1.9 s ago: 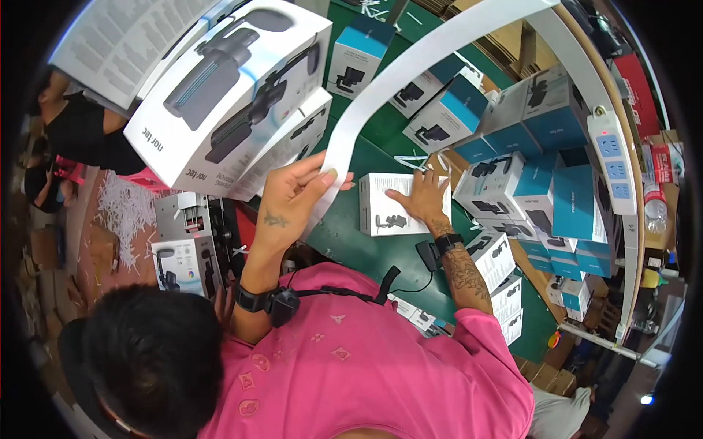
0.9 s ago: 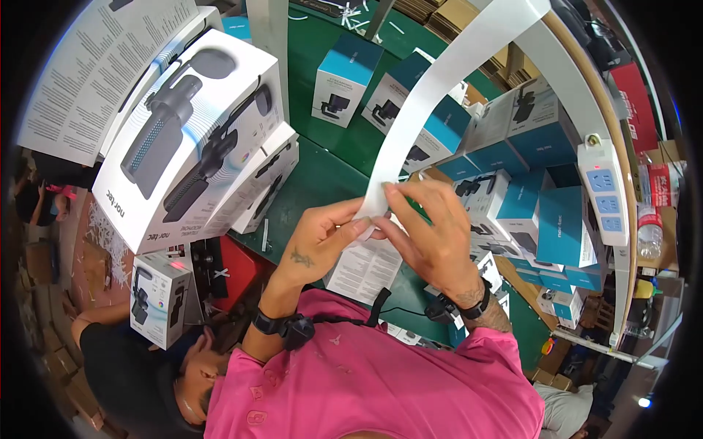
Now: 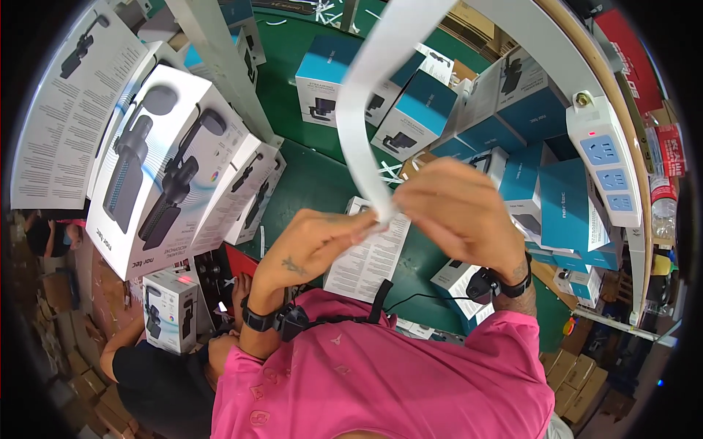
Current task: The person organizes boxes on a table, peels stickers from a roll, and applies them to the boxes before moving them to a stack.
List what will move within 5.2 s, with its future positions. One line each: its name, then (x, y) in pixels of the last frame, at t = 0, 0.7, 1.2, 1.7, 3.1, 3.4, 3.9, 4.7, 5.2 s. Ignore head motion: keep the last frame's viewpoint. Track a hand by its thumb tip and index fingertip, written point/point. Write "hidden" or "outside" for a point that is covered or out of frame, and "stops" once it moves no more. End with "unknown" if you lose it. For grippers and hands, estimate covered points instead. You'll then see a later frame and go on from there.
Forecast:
white sticker backing strip: (351, 126) (329, 137) (304, 95) (267, 106) (350, 103) (360, 104) (362, 111) (338, 124) (326, 123)
white and teal microphone box: (368, 252) (368, 252) (381, 252) (466, 270) (448, 314) stops
white and teal microphone box: (324, 80) (324, 80) (324, 80) (324, 80) (324, 80) (324, 80) (324, 80) (324, 80) (366, 231)
left hand: (352, 238)/(370, 222) (320, 219)/(333, 200) (306, 214)/(313, 194) (282, 218)/(288, 197) (333, 222)/(353, 190) (340, 227)/(355, 217) (335, 217)/(357, 198) (301, 206)/(316, 190) (297, 211)/(313, 196)
right hand: (421, 221)/(410, 211) (381, 222)/(388, 211) (338, 262)/(349, 234) (432, 236)/(452, 220) (358, 219)/(356, 181) (376, 221)/(360, 194) (402, 202)/(394, 187) (387, 199)/(393, 191) (371, 220)/(377, 175)

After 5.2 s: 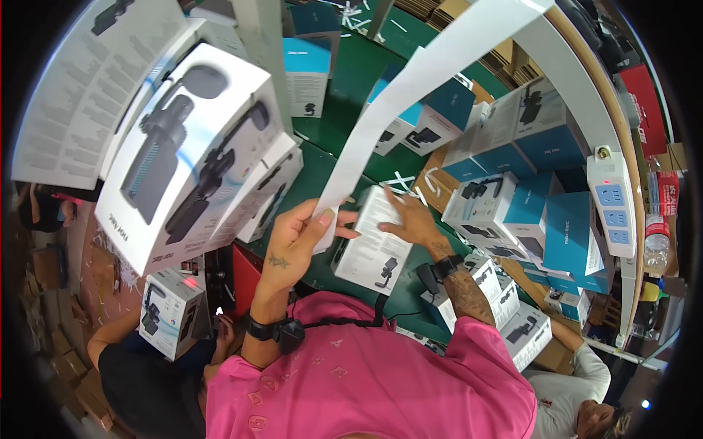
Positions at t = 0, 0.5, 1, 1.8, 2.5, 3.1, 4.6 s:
white sticker backing strip: (366, 134) (375, 131) (416, 131) (379, 133) (384, 141) (365, 122) (402, 132)
white and teal microphone box: (376, 240) (375, 255) (380, 268) (380, 268) (370, 253) (445, 280) (466, 305)
white and teal microphone box: (392, 121) (392, 121) (392, 121) (392, 121) (392, 121) (392, 121) (377, 258)
left hand: (328, 217)/(343, 203) (354, 224)/(376, 197) (387, 232)/(407, 219) (351, 217)/(366, 193) (343, 220)/(357, 197) (323, 215)/(341, 197) (346, 251)/(369, 220)
right hand: (383, 229)/(392, 186) (378, 282)/(406, 281) (416, 229)/(418, 200) (422, 212)/(421, 212) (368, 252)/(408, 216) (412, 284)/(438, 254) (351, 227)/(390, 193)

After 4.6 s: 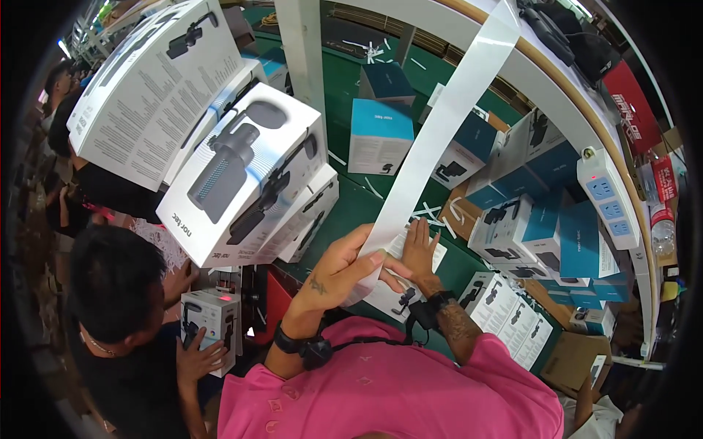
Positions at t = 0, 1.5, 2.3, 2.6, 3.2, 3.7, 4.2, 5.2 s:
white sticker backing strip: (423, 159) (469, 147) (423, 169) (421, 168) (460, 174) (485, 169) (500, 144) (444, 152)
white and teal microphone box: (406, 280) (399, 277) (399, 277) (399, 277) (426, 273) (407, 284) stops
left hand: (381, 257)/(399, 233) (431, 258)/(450, 243) (381, 242)/(388, 216) (384, 246)/(391, 220) (413, 263)/(421, 232) (449, 238)/(461, 211) (468, 235)/(476, 211) (417, 213)/(423, 193)
right hand: (382, 254)/(417, 221) (474, 249)/(465, 229) (419, 234)/(419, 231) (402, 252)/(414, 228) (429, 260)/(460, 250) (483, 253)/(501, 234) (495, 234)/(495, 210) (418, 252)/(420, 243)

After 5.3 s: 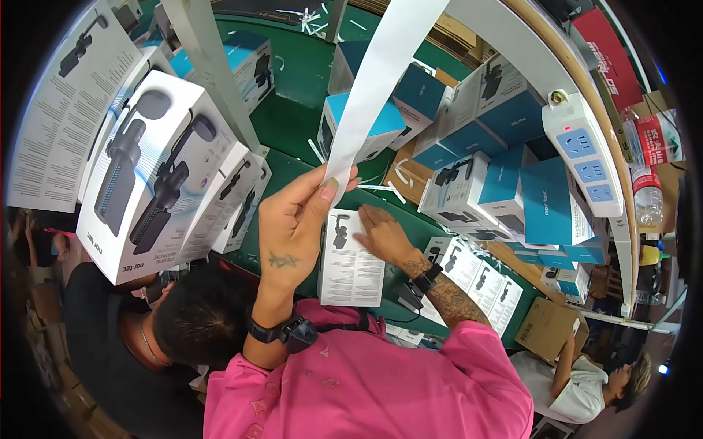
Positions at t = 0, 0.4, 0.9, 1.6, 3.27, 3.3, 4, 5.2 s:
white sticker backing strip: (364, 108) (328, 101) (341, 101) (386, 90) (433, 60) (433, 60) (368, 97) (385, 90)
white and teal microphone box: (353, 258) (354, 258) (454, 269) (459, 277) stops
white and teal microphone box: (362, 127) (362, 127) (362, 127) (373, 245) (361, 246) stops
left hand: (332, 186)/(341, 162) (307, 186)/(315, 163) (287, 192)/(295, 166) (324, 215)/(332, 181) (406, 194)/(434, 168) (414, 193)/(438, 167) (342, 168)/(362, 139) (353, 195)/(371, 169)
right hand: (358, 232)/(364, 215) (311, 269)/(321, 226) (429, 248)/(440, 218) (367, 232)/(344, 184) (455, 180)/(450, 153) (462, 177)/(454, 151) (402, 186)/(400, 181) (376, 252)/(408, 234)

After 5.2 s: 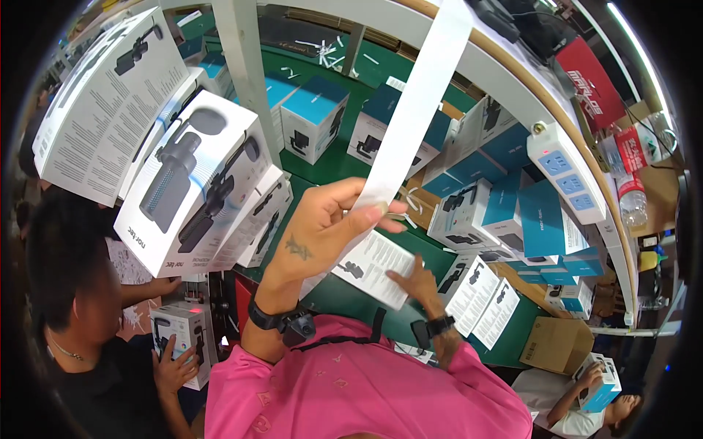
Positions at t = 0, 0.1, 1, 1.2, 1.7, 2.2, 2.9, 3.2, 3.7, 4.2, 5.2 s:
white sticker backing strip: (406, 130) (418, 118) (447, 89) (442, 97) (386, 128) (373, 150) (372, 143) (405, 141) (346, 102) (354, 110) (368, 135)
white and teal microphone box: (375, 268) (371, 268) (370, 272) (370, 272) (370, 272) (370, 272) (417, 278) (461, 293) (480, 305) stops
white and teal microphone box: (429, 143) (429, 143) (429, 143) (429, 143) (429, 143) (429, 143) (429, 143) (424, 137) (418, 130) (412, 172) (375, 272)
left hand: (382, 210)/(395, 191) (390, 194)/(406, 183) (422, 171)/(439, 155) (420, 167)/(439, 153) (359, 193)/(361, 157) (345, 206)/(346, 186) (342, 228)/(348, 212) (346, 236)/(355, 222) (301, 205)/(307, 192) (315, 218)/(322, 203) (337, 245)/(339, 218)
right hand: (388, 272)/(417, 256) (387, 287)/(411, 283) (466, 162)/(466, 151) (472, 157)/(459, 144) (394, 229)/(392, 222) (380, 250)/(381, 233) (384, 287)/(406, 252) (447, 282)/(473, 264) (410, 104)/(448, 105) (401, 188)/(456, 176) (346, 265)/(376, 231)

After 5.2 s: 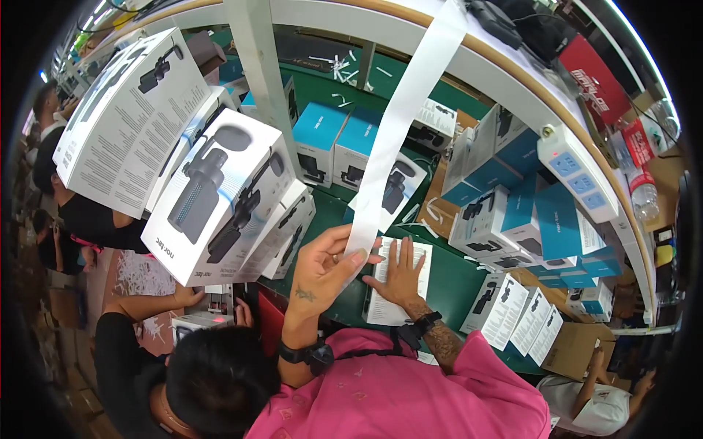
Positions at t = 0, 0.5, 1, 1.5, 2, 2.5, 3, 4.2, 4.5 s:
white sticker backing strip: (387, 148) (443, 155) (437, 136) (413, 165) (380, 216) (373, 213) (376, 205) (387, 197) (386, 189)
left hand: (361, 254)/(363, 228) (397, 258)/(409, 230) (407, 236)/(422, 224) (345, 317)/(360, 309) (344, 336)/(364, 318) (359, 310)/(380, 292) (372, 308)/(394, 291) (348, 281)/(364, 264) (348, 279)/(366, 265)
right hand: (369, 276)/(398, 242) (444, 235)/(476, 183) (492, 153)/(522, 96) outside (437, 145)/(431, 85) (384, 304)/(386, 278) (412, 297)/(399, 275) (404, 263)/(412, 244) (404, 286)/(424, 250)

